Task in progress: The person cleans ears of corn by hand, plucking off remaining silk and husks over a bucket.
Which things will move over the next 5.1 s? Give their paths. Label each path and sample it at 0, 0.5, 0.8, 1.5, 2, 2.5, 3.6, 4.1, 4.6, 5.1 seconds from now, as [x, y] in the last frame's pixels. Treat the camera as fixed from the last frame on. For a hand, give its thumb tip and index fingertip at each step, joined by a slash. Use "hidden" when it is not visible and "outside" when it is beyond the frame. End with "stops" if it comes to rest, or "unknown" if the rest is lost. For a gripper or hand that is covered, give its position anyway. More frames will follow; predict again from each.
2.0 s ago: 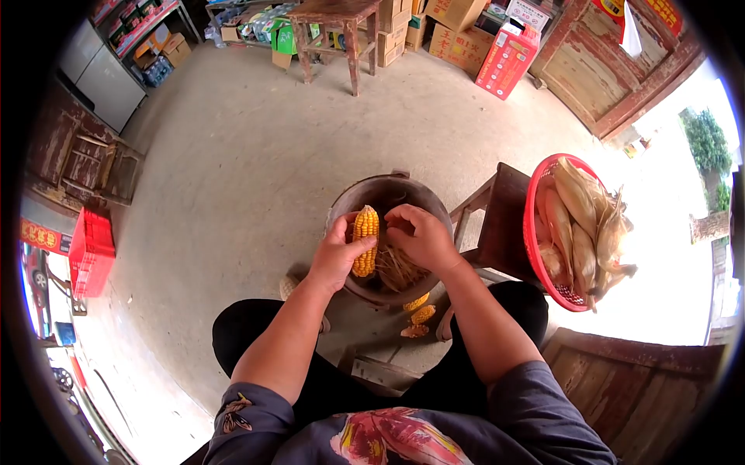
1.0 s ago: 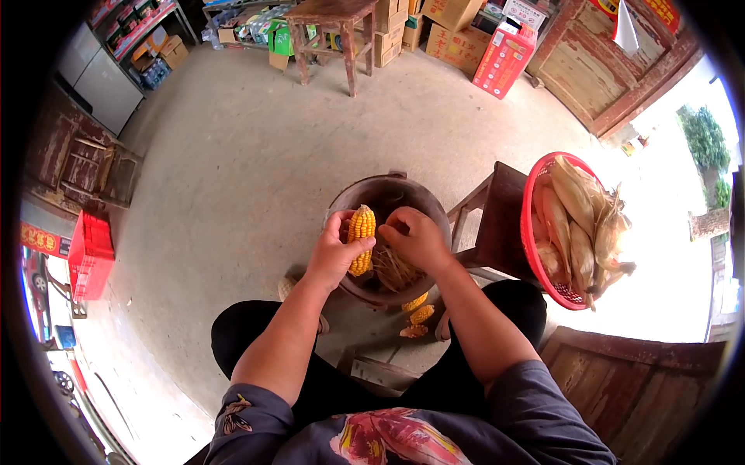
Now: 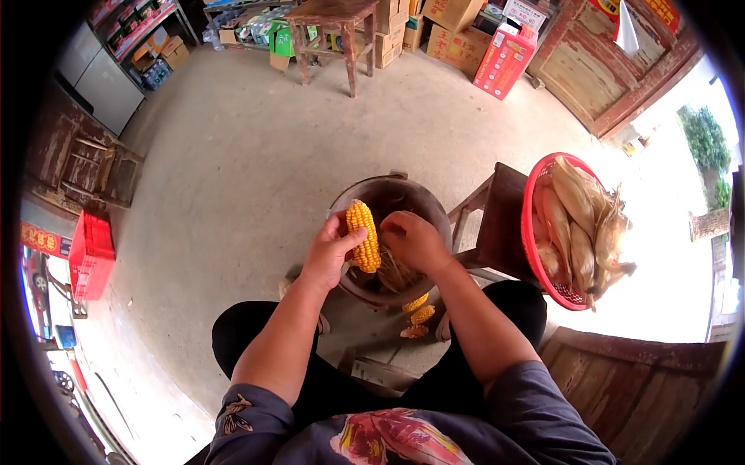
husked yellow ear of corn: [363, 236] [369, 242] [374, 246] [369, 244] [371, 246] [371, 245] [372, 244] [361, 238] [355, 235] [353, 232]
left hand: [363, 226]/[359, 213] [376, 241]/[367, 218] [378, 242]/[373, 221] [377, 240]/[372, 220] [372, 235]/[371, 221] [378, 241]/[371, 222] [380, 248]/[372, 225] [351, 220]/[360, 215] [360, 225]/[350, 214] [347, 216]/[346, 211]
right hand: [387, 233]/[389, 228] [388, 233]/[393, 231] [398, 228]/[404, 226] [390, 231]/[393, 226] [398, 224]/[402, 224] [390, 232]/[394, 229] [391, 234]/[396, 232] [393, 228]/[394, 227] [375, 251]/[378, 244] [389, 235]/[392, 235]

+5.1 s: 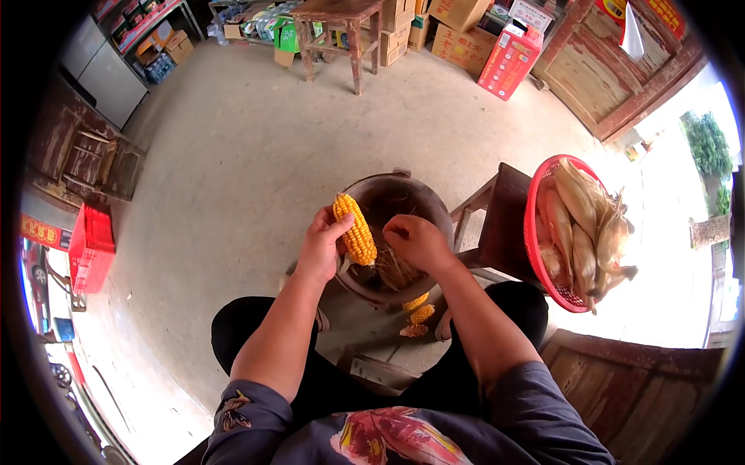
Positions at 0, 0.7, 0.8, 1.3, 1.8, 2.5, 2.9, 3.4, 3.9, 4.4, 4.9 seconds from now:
husked yellow ear of corn: [355, 229] [364, 238] [363, 236] [354, 216] [350, 216] [370, 231] [374, 235] [374, 236] [364, 231] [373, 234] [362, 232]
left hand: [350, 212]/[348, 208] [370, 225]/[355, 215] [366, 224]/[356, 214] [335, 207]/[351, 194] [337, 209]/[354, 198] [363, 229]/[373, 209] [371, 234]/[379, 211] [369, 235]/[379, 214] [354, 225]/[371, 214] [370, 231]/[375, 213] [349, 221]/[368, 214]
right hand: [391, 232]/[394, 232] [388, 241]/[395, 238] [397, 231]/[403, 231] [366, 250]/[369, 230] [383, 231]/[384, 226] [396, 217]/[397, 209] [395, 224]/[401, 225] [400, 216]/[403, 213] [395, 215]/[398, 213] [398, 224]/[400, 226] [405, 231]/[408, 232]

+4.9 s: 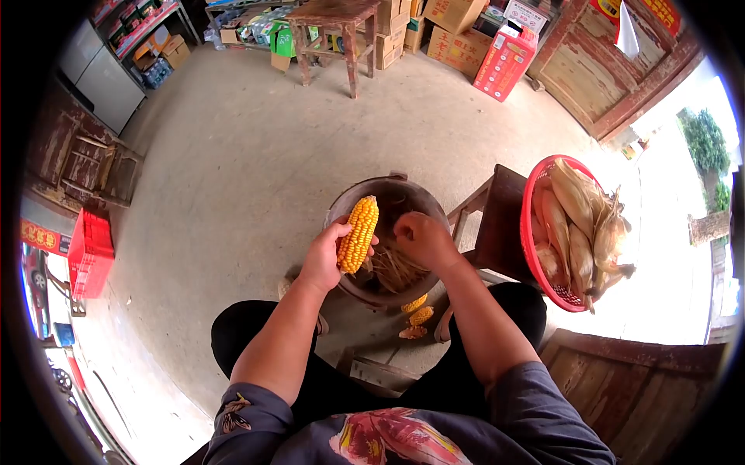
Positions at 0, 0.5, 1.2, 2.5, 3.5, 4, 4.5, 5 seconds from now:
husked yellow ear of corn: [359, 235] [365, 236] [369, 230] [372, 238] [371, 237] [372, 243] [367, 233] [371, 248]
left hand: [346, 224]/[365, 217] [361, 230]/[366, 214] [373, 244]/[363, 214] [371, 250]/[370, 223] [370, 250]/[368, 223] [372, 255]/[371, 230] [369, 245]/[363, 220] [368, 260]/[368, 239]
right hand: [401, 233]/[405, 235] [387, 227]/[388, 224] [414, 205]/[415, 208] [396, 226]/[391, 217] [395, 224]/[397, 216] [393, 230]/[392, 222] [395, 221]/[397, 219] [387, 241]/[388, 236]

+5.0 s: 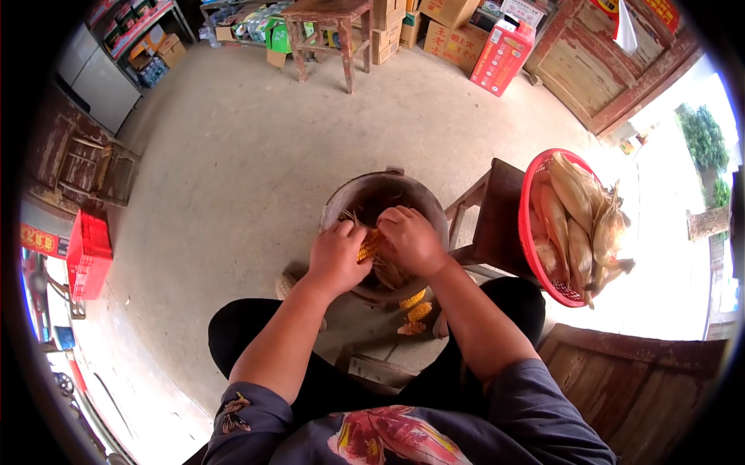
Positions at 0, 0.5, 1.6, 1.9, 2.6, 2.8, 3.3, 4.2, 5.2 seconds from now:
husked yellow ear of corn: [368, 244] [367, 228] [367, 230] [369, 233] [359, 222] [358, 228] [356, 233] [354, 232] [362, 232]
left hand: [365, 256]/[365, 235] [366, 242]/[363, 215] [364, 243]/[365, 216] [367, 247]/[368, 220] [364, 234]/[351, 210] [361, 228]/[354, 212] [344, 215]/[366, 219] [343, 215]/[366, 222] [355, 222]/[366, 215]
right hand: [384, 237]/[385, 232] [404, 213]/[402, 207] [390, 220]/[388, 216] [388, 226]/[391, 222] [399, 216]/[399, 216] [390, 221]/[389, 220] [387, 223]/[389, 220] [382, 222]/[384, 222] [377, 232]/[377, 236]

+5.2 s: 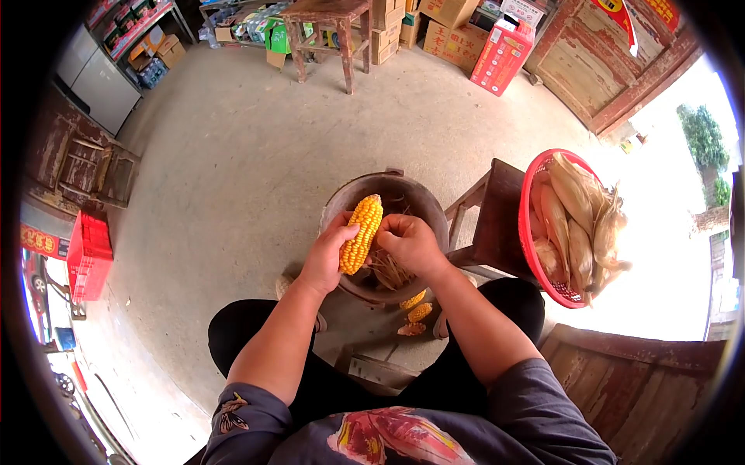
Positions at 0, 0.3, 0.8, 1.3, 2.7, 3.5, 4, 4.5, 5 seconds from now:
left hand: [354, 224]/[366, 216] [339, 217]/[358, 218] [342, 218]/[360, 219] [356, 226]/[367, 219] [341, 219]/[362, 225] [345, 221]/[365, 227] [353, 224]/[370, 228] [353, 224]/[368, 230] [348, 222]/[368, 231]
right hand: [376, 233]/[376, 238] [385, 233]/[385, 236] [377, 228]/[375, 228] [384, 227]/[384, 230] [383, 220]/[384, 215] [386, 215]/[387, 216] [398, 215]/[398, 215] stops

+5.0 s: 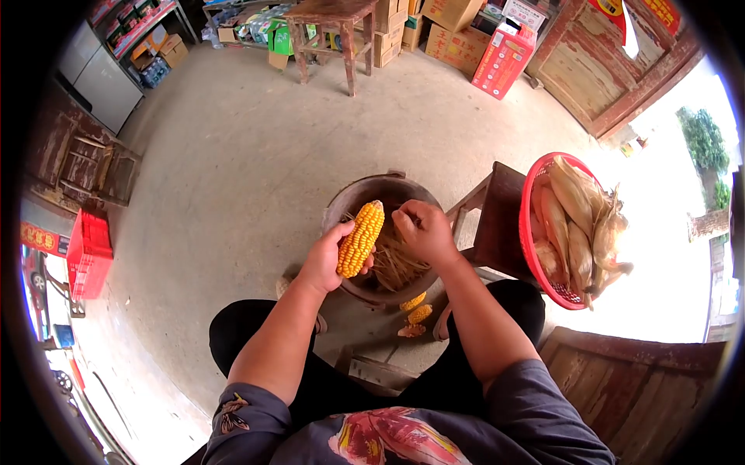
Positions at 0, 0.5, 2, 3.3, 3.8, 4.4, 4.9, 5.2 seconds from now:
husked yellow ear of corn: [361, 238] [362, 239] [355, 234] [364, 228] [368, 230] [370, 233] [369, 237] [383, 228]
left hand: [350, 222]/[370, 231] [348, 222]/[369, 229] [341, 220]/[363, 226] [357, 227]/[361, 210] [372, 237]/[364, 212] [357, 228]/[352, 214] [339, 218]/[339, 222] [346, 219]/[346, 224]
right hand: [399, 218]/[402, 217] [389, 226]/[388, 226] [391, 222]/[394, 222] [382, 224]/[385, 225] [379, 224]/[386, 225] [373, 232]/[368, 220] [384, 228]/[361, 222] [397, 216]/[372, 214]

